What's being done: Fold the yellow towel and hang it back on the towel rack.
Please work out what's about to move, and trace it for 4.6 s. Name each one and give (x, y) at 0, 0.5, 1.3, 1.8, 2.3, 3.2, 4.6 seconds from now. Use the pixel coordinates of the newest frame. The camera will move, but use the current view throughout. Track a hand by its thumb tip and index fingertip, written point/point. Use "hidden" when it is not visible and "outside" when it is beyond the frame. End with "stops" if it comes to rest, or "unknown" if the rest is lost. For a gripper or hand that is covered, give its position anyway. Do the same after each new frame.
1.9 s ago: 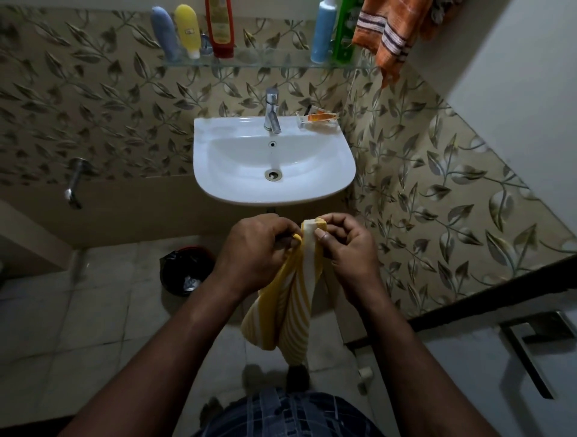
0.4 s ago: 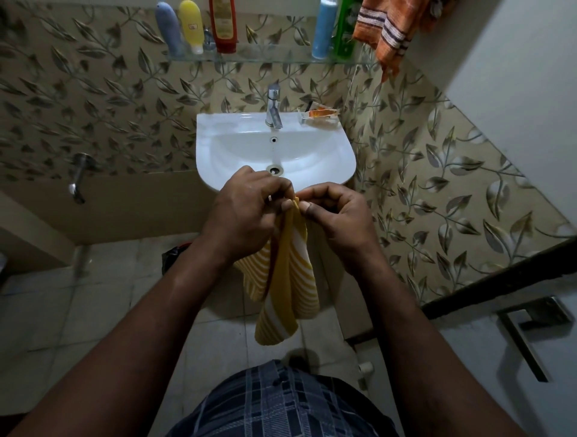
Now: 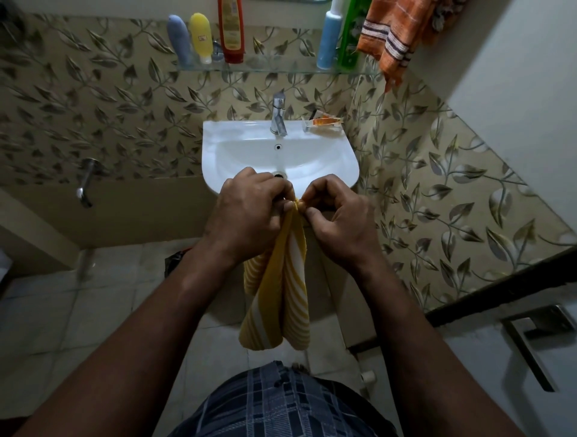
yellow towel with white stripes: (279, 279) (269, 279) (284, 271) (284, 272) (290, 271) (304, 272) (331, 250)
left hand: (287, 204)/(290, 200) (278, 201)/(283, 199) (296, 196)/(292, 193) (298, 196)/(290, 193) (306, 207)/(296, 200) (317, 224)/(309, 221) (313, 256)/(297, 268)
right hand: (307, 208)/(307, 200) (291, 212)/(302, 193) (301, 201)/(308, 192) (298, 210)/(307, 195) (311, 206)/(319, 193) (326, 204)/(327, 188) (369, 166)/(367, 153)

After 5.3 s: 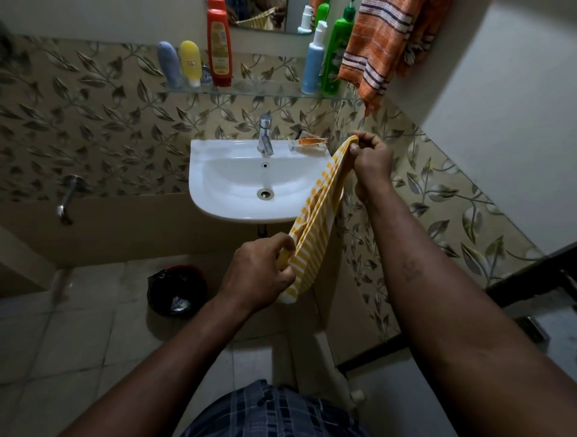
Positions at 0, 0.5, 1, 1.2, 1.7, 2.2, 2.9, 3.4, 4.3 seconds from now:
yellow towel with white stripes: (317, 225) (323, 205) (331, 208) (323, 229) (320, 251) (325, 221) (312, 265) (321, 262) (299, 234)
left hand: (291, 267)/(293, 253) (282, 246)/(296, 230) (307, 251)/(285, 256) (300, 230)/(283, 239) (298, 222)/(295, 206) (280, 224)/(270, 228) (316, 243)/(305, 242) (314, 245)/(307, 244) (256, 186)/(243, 196)
right hand: (352, 152)/(350, 138) (364, 122)/(363, 105) (379, 121)/(378, 105) (385, 138)/(384, 126) (386, 152)/(385, 134) (400, 140)/(399, 123) (378, 155)/(374, 144) (383, 156)/(379, 144) (389, 147)/(389, 134)

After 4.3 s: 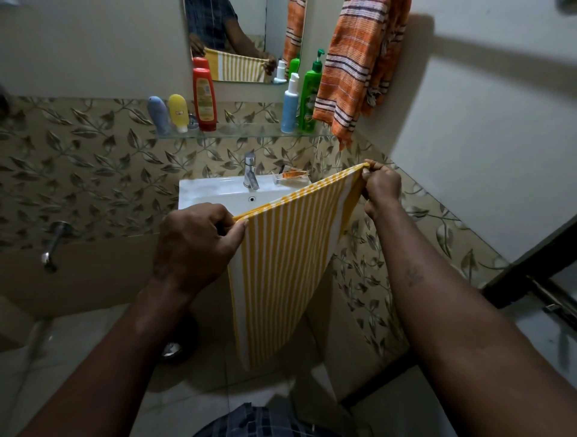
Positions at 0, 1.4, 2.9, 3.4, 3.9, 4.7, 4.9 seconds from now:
yellow towel with white stripes: (287, 261) (280, 259) (276, 290) (288, 271) (289, 265) (288, 295) (291, 294)
left hand: (242, 219)/(231, 229) (251, 210)/(261, 202) (269, 226)/(275, 219) (223, 208)/(230, 203) (237, 210)/(242, 203) (294, 229)/(295, 220) (295, 228)/(296, 220)
right hand: (363, 176)/(361, 165) (338, 195)/(339, 191) (309, 220)/(310, 208) (358, 205)/(356, 197) (362, 206)/(362, 196) (318, 217)/(320, 210) (312, 225)/(314, 214)

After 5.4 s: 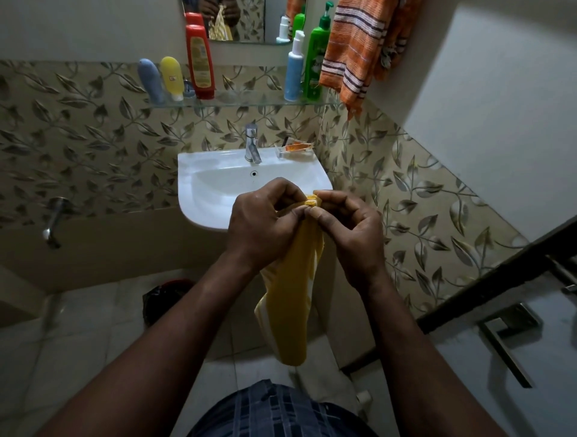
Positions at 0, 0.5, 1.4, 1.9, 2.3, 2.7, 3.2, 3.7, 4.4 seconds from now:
yellow towel with white stripes: (290, 281) (288, 287) (301, 265) (303, 258) (303, 250) (301, 250) (311, 253) (316, 251) (296, 264)
left hand: (307, 204)/(300, 198) (307, 211)/(294, 201) (302, 238)/(284, 233) (275, 226)/(253, 226) (267, 213)/(260, 214) (289, 205)/(289, 189) (288, 212)/(306, 191) (276, 224)/(265, 228) (270, 223)/(249, 221)
right hand: (315, 212)/(320, 197) (315, 214)/(318, 200) (347, 203)/(350, 192) (339, 196)/(339, 184) (345, 188)/(347, 177) (345, 189)/(348, 178) (349, 187)/(353, 175) (346, 191)/(349, 178) (333, 205)/(335, 193)

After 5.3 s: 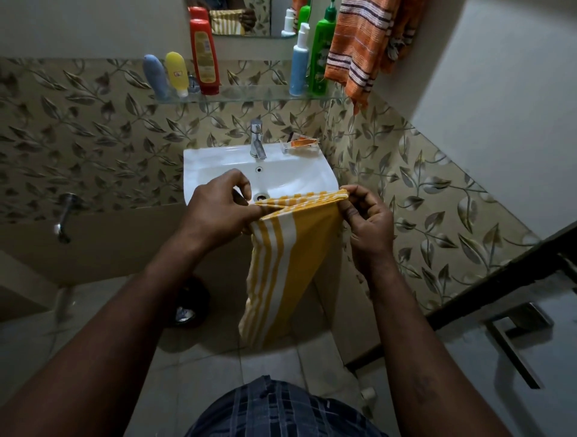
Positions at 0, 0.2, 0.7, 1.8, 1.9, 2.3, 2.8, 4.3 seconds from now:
yellow towel with white stripes: (283, 261) (290, 257) (313, 247) (316, 196) (330, 169) (382, 63) outside (430, 22)
left hand: (260, 211)/(250, 203) (258, 210)/(262, 206) (284, 222)/(257, 233) (295, 109)/(277, 88) (307, 66)/(284, 50) outside outside outside
right hand: (342, 202)/(343, 191) (341, 195)/(341, 184) (341, 185)/(343, 174) (391, 113)/(398, 104) (414, 81)/(425, 77) outside outside outside

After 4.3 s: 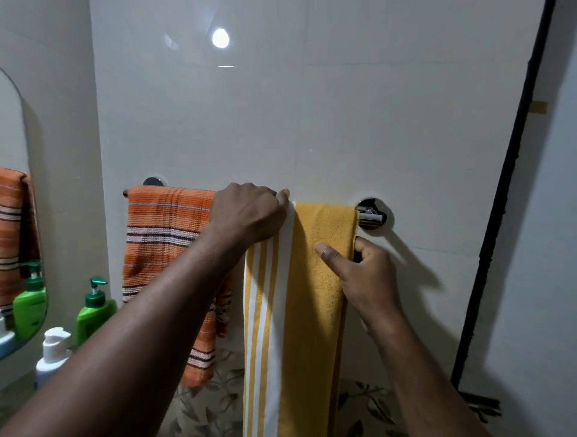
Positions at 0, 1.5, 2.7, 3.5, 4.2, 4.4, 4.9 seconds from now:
yellow towel with white stripes: (296, 315) (279, 327) (293, 356) (298, 360) (287, 334) (284, 324) (292, 341)
left hand: (287, 186)/(269, 202) (262, 212)/(266, 204) (260, 279)/(265, 270) (269, 298)/(267, 269) (271, 233)/(262, 205) (275, 231)/(248, 204) (268, 256)/(267, 244)
right hand: (317, 243)/(328, 253) (328, 185)/(360, 182) (320, 268)/(325, 260) (317, 258)/(321, 250) (330, 189)/(357, 197) (349, 216)/(370, 227) (325, 239)/(329, 231)

